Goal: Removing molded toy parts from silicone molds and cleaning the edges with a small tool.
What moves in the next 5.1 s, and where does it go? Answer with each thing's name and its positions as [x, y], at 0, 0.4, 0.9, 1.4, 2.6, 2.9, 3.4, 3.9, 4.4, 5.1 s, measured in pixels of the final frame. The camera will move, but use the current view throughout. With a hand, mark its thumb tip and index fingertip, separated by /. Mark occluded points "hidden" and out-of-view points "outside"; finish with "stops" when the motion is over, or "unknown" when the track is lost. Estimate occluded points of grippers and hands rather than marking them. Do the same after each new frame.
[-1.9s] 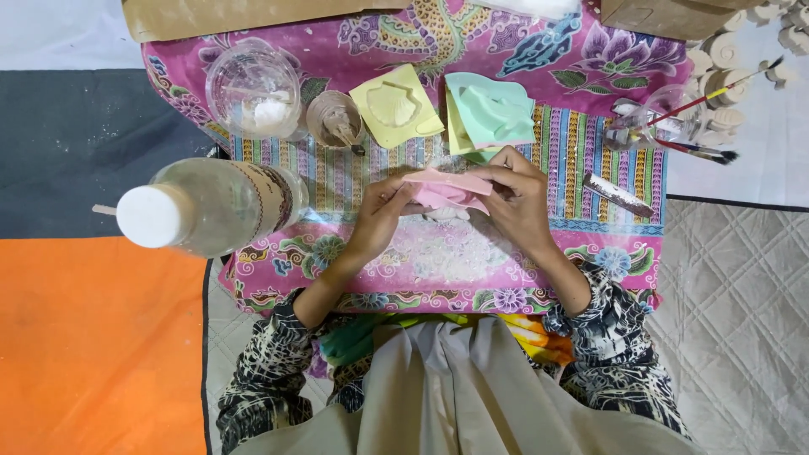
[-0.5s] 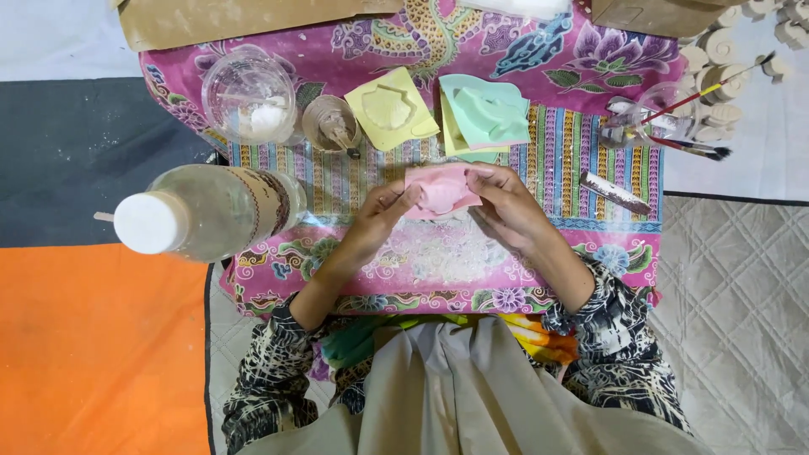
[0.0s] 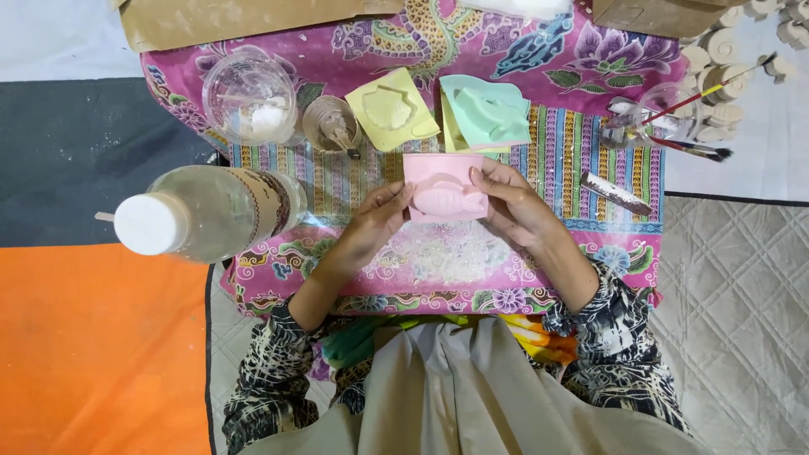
pink silicone mold: [445, 187] [458, 179] [431, 205] [438, 213] [432, 208] [445, 223] [563, 140] [559, 113] [559, 128] [559, 128]
fish-shaped plaster piece: [441, 214] [441, 214] hidden hidden hidden hidden [442, 206] [444, 209] [449, 209] [469, 187]
left hand: [406, 180]/[424, 196] [398, 177]/[428, 175] [407, 192]/[424, 189] [427, 194]/[425, 226] [395, 184]/[401, 220] [412, 193]/[409, 233] [447, 217]/[434, 182] [438, 229]/[436, 192] [443, 226]/[441, 192] [464, 227]/[454, 160]
right hand: [477, 171]/[456, 164] [476, 212]/[469, 171] [448, 253]/[440, 210] [450, 203]/[453, 199] [447, 280]/[426, 220] [461, 243]/[445, 232] [568, 147]/[571, 142] [539, 119]/[552, 125] [490, 192]/[498, 170] [469, 212]/[478, 196]

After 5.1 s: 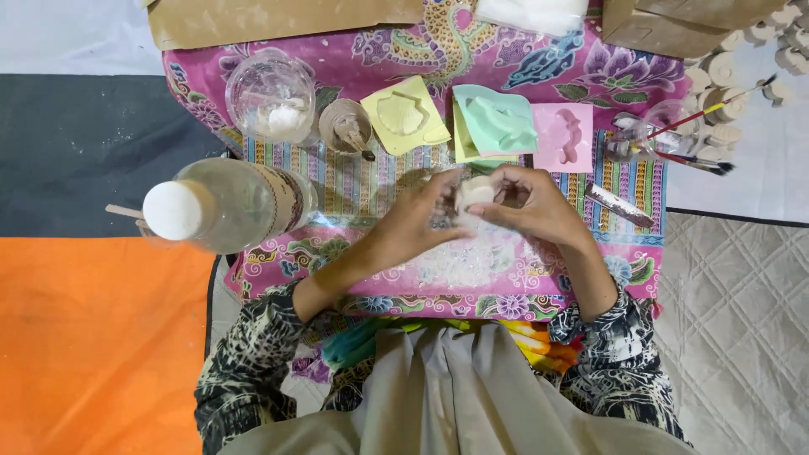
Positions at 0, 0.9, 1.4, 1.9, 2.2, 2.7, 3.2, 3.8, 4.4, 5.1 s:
fish-shaped plaster piece: [475, 193] [464, 205] [462, 205] [465, 198] [474, 197] [469, 203] [477, 196] [451, 186] [450, 191] [453, 192]
left hand: [469, 233]/[461, 167] [452, 227]/[457, 196] [449, 221]/[456, 191] [447, 214]/[442, 197] [444, 223]/[440, 215] [444, 217]/[440, 204] [448, 233]/[442, 232] [446, 204]/[456, 191] [445, 208]/[456, 178] [445, 205]/[461, 174]
right hand: [475, 218]/[483, 203] [502, 197]/[483, 184] [471, 224]/[463, 187] [471, 230]/[469, 182] [477, 221]/[474, 180] [479, 229]/[477, 191] [483, 222]/[483, 184] [460, 216]/[460, 200] [456, 236]/[462, 195] [470, 234]/[459, 177]

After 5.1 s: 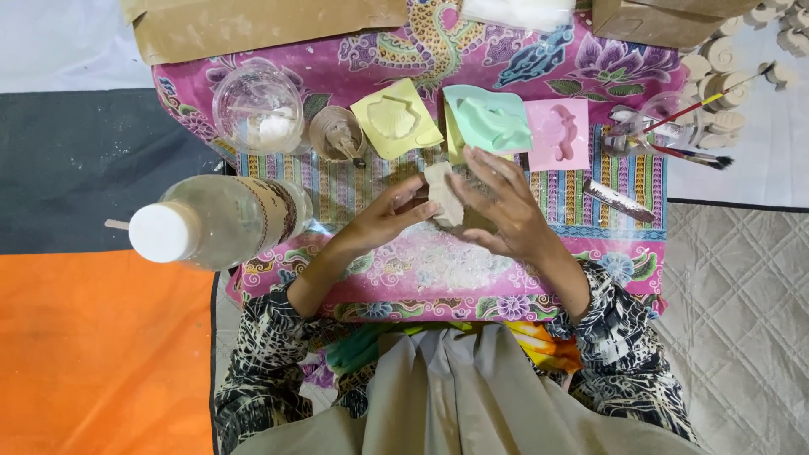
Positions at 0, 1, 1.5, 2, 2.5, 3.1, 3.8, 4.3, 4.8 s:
fish-shaped plaster piece: [444, 193] [464, 219] [464, 217] [467, 226] [631, 198] [625, 182] stops
small plaster-stained knife: [618, 200] [618, 200] [618, 200] [618, 200] [618, 200] [590, 248] [575, 242] [575, 253] [575, 253]
left hand: [437, 206]/[453, 174] [457, 235]/[457, 196] [457, 229]/[457, 193] [462, 230]/[464, 195] [473, 252]/[470, 188] [467, 227]/[464, 195] [464, 224]/[458, 215] [487, 300]/[520, 251] [442, 242]/[447, 172]
right hand: [463, 235]/[449, 178] [465, 235]/[469, 205] [467, 233]/[490, 174] [471, 243]/[475, 194] [630, 207]/[648, 175] [611, 196]/[636, 163] [553, 226]/[554, 207] [490, 227]/[464, 218] [435, 239]/[446, 187]

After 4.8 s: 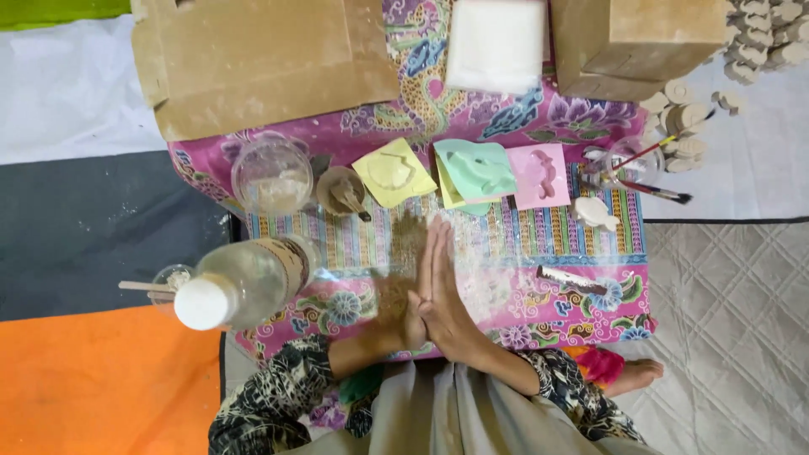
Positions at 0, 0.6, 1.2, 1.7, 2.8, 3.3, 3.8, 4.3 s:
shell-shaped plaster piece: hidden hidden hidden hidden hidden hidden [386, 60] [447, 244]
left hand: [432, 284]/[431, 219] [434, 256]/[428, 210] [455, 264]/[456, 278] [456, 263]/[447, 284] [456, 260]/[450, 275] [456, 258]/[453, 267] [449, 263]/[457, 241] [443, 273]/[446, 231]
right hand: [425, 282]/[432, 230] [450, 269]/[416, 229] outside [439, 24]/outside [461, 110]/[486, 70] unknown

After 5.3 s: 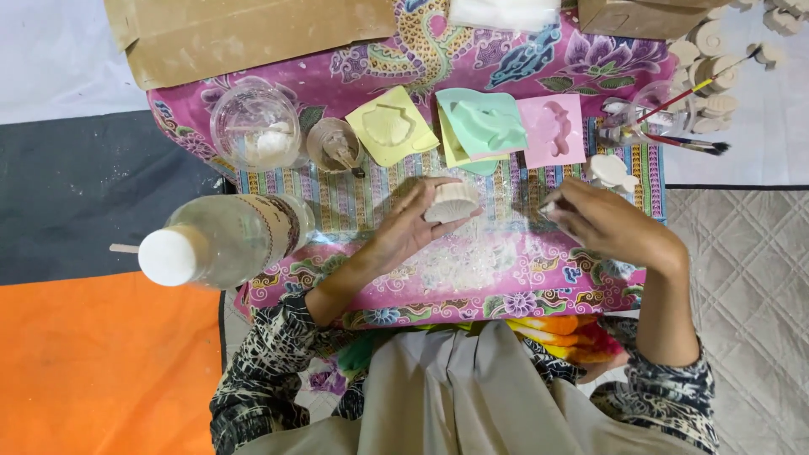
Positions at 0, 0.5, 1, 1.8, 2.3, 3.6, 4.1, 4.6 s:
shell-shaped plaster piece: [451, 202] [453, 210] [443, 201] [429, 209] stops
small plaster-stained knife: [561, 217] [495, 192] [487, 205] [519, 184] [492, 182] [456, 220] [463, 226] [456, 224]
left hand: [427, 196]/[449, 183] [464, 236]/[456, 171] [453, 228]/[438, 173] [431, 203]/[443, 181] [442, 231]/[428, 186] [443, 230]/[440, 182] stops
right hand: [557, 220]/[554, 212] [480, 202]/[462, 188] [457, 205]/[448, 191] [495, 181]/[484, 174] [479, 186]/[461, 153] [448, 222]/[447, 213] [451, 220]/[448, 208] [446, 223]/[436, 213]

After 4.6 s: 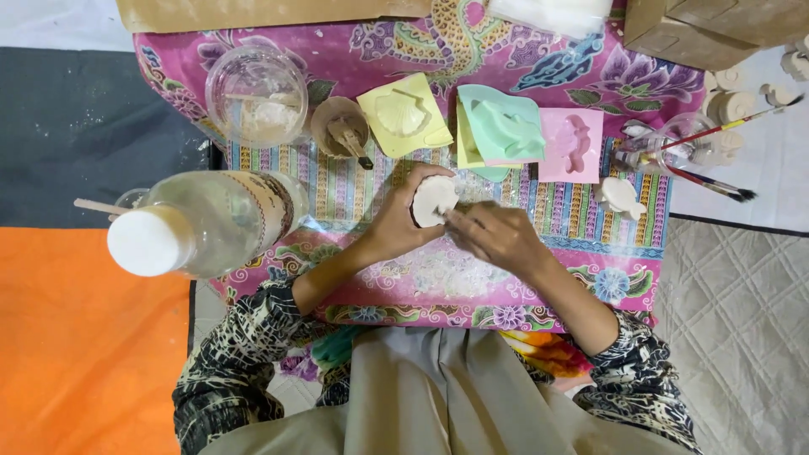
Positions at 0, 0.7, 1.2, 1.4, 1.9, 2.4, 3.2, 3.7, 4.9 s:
shell-shaped plaster piece: [435, 201] [436, 201] [423, 189] [419, 183] [423, 186] [422, 184] [428, 199] [431, 198] [432, 207]
small plaster-stained knife: [455, 219] [461, 211] [473, 211] [464, 210] [470, 215] [464, 214] [489, 212] [463, 205] [450, 234]
left hand: [443, 223]/[451, 173] [446, 223]/[452, 175] [457, 229]/[436, 157] [454, 218]/[432, 150] [452, 225]/[435, 156] [445, 220]/[427, 153] [452, 239]/[437, 170] [449, 228]/[451, 170] [441, 229]/[450, 183]
right hand: [454, 219]/[447, 208] [460, 208]/[451, 197] [463, 221]/[468, 191] [464, 218]/[458, 195] [475, 204]/[461, 198] [469, 215]/[457, 199] [512, 181]/[474, 192] [467, 216]/[459, 204] [449, 231]/[444, 226]

